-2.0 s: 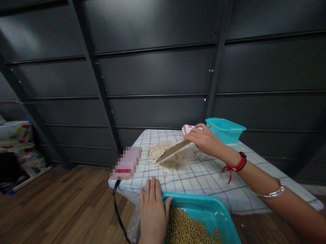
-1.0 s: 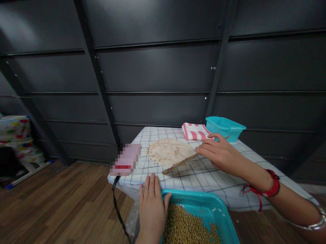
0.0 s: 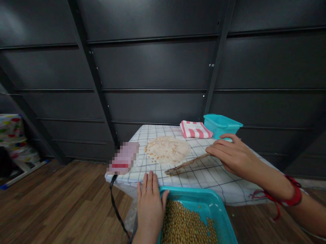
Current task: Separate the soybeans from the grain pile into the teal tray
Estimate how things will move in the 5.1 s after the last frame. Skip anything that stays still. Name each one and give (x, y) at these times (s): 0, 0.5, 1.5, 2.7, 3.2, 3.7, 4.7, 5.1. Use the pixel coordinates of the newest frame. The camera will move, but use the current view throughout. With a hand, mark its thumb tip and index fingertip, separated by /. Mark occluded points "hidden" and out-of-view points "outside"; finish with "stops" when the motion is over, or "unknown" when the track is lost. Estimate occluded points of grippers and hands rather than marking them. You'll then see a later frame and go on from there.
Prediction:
brown cardboard piece: (198, 159) (198, 159) (200, 163) (200, 166) (200, 169) (199, 172) (215, 169) (227, 174)
right hand: (220, 151)/(206, 153) (222, 152)/(207, 154) (221, 156)/(208, 159) (218, 159)/(207, 160) (214, 163)/(206, 164) (215, 166)/(205, 168) (235, 164)/(220, 164) (247, 169)/(229, 170)

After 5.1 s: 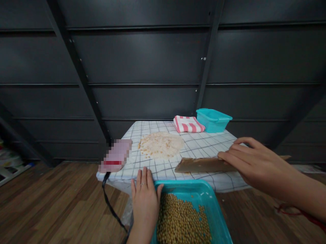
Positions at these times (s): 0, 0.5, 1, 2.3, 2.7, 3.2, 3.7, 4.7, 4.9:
brown cardboard piece: (216, 164) (215, 166) (189, 131) (180, 132) (182, 134) (186, 141) (191, 144) (197, 151) (200, 155)
right hand: (235, 158)/(218, 160) (240, 160)/(222, 163) (198, 125)/(191, 125) (187, 126)/(180, 126) (191, 128)/(182, 127) (199, 134)/(188, 135) (204, 138)/(191, 139) (213, 145)/(200, 146) (215, 147)/(203, 150)

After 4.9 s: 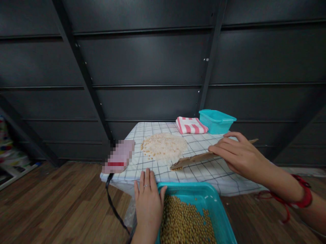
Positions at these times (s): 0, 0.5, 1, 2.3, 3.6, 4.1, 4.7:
brown cardboard piece: (205, 157) (211, 159) (214, 158) (204, 165) (202, 154) (200, 155) (200, 157)
right hand: (221, 150)/(208, 152) (233, 153)/(218, 156) (236, 152)/(220, 154) (220, 167)/(211, 168) (218, 149)/(206, 151) (217, 150)/(206, 151) (218, 152)/(207, 153)

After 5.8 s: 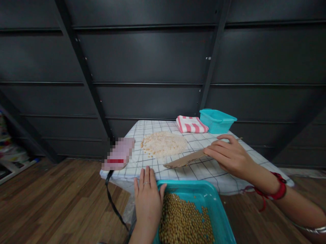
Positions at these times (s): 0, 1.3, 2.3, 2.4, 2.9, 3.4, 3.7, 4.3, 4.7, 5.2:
brown cardboard piece: (198, 157) (219, 176) (171, 131) (168, 130) (152, 127) (145, 125) (143, 133) (150, 135) (165, 131) (165, 132)
left hand: (163, 181)/(152, 170) (163, 182)/(153, 170) (163, 181)/(153, 169) (163, 180)/(153, 169) (161, 182)/(152, 170) (156, 181)/(149, 169) (154, 181)/(147, 168) (154, 182)/(146, 169) (155, 182)/(147, 169) (156, 182)/(149, 170)
right hand: (213, 152)/(203, 153) (246, 173)/(229, 175) (180, 125)/(173, 127) (178, 125)/(171, 126) (158, 120)/(153, 122) (154, 116)/(149, 120) (154, 119)/(148, 123) (159, 122)/(155, 128) (171, 121)/(169, 126) (175, 121)/(170, 124)

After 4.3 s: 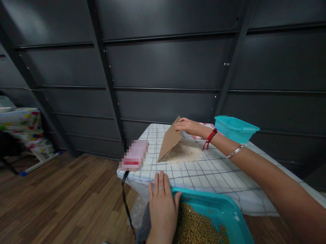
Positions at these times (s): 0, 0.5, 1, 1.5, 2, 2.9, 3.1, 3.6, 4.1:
brown cardboard piece: (170, 140) (187, 138) (188, 138) (192, 140) (197, 134) (202, 141) (207, 145) (211, 143) (224, 157)
left hand: (174, 189)/(166, 174) (176, 189)/(168, 175) (177, 190)/(169, 176) (178, 190)/(169, 175) (178, 189)/(170, 175) (181, 190)/(171, 175) stops
right hand: (180, 128)/(175, 134) (195, 128)/(191, 133) (199, 128)/(192, 131) (202, 130)/(196, 135) (209, 128)/(202, 130) (212, 137)/(206, 138) (219, 143)/(212, 143) (223, 141)/(215, 141) (249, 156)/(232, 155)

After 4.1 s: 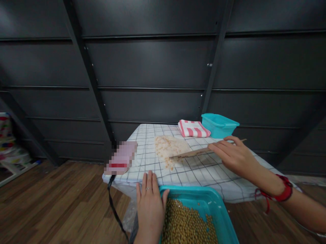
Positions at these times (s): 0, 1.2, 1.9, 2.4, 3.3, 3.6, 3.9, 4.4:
brown cardboard piece: (201, 151) (201, 156) (200, 157) (199, 160) (214, 155) (212, 152) (214, 158) (215, 160)
right hand: (220, 148)/(208, 148) (222, 155)/(207, 154) (218, 156)/(208, 157) (217, 158)/(208, 159) (240, 151)/(224, 153) (235, 149)/(220, 150) (241, 157)/(222, 157) (240, 158)/(223, 158)

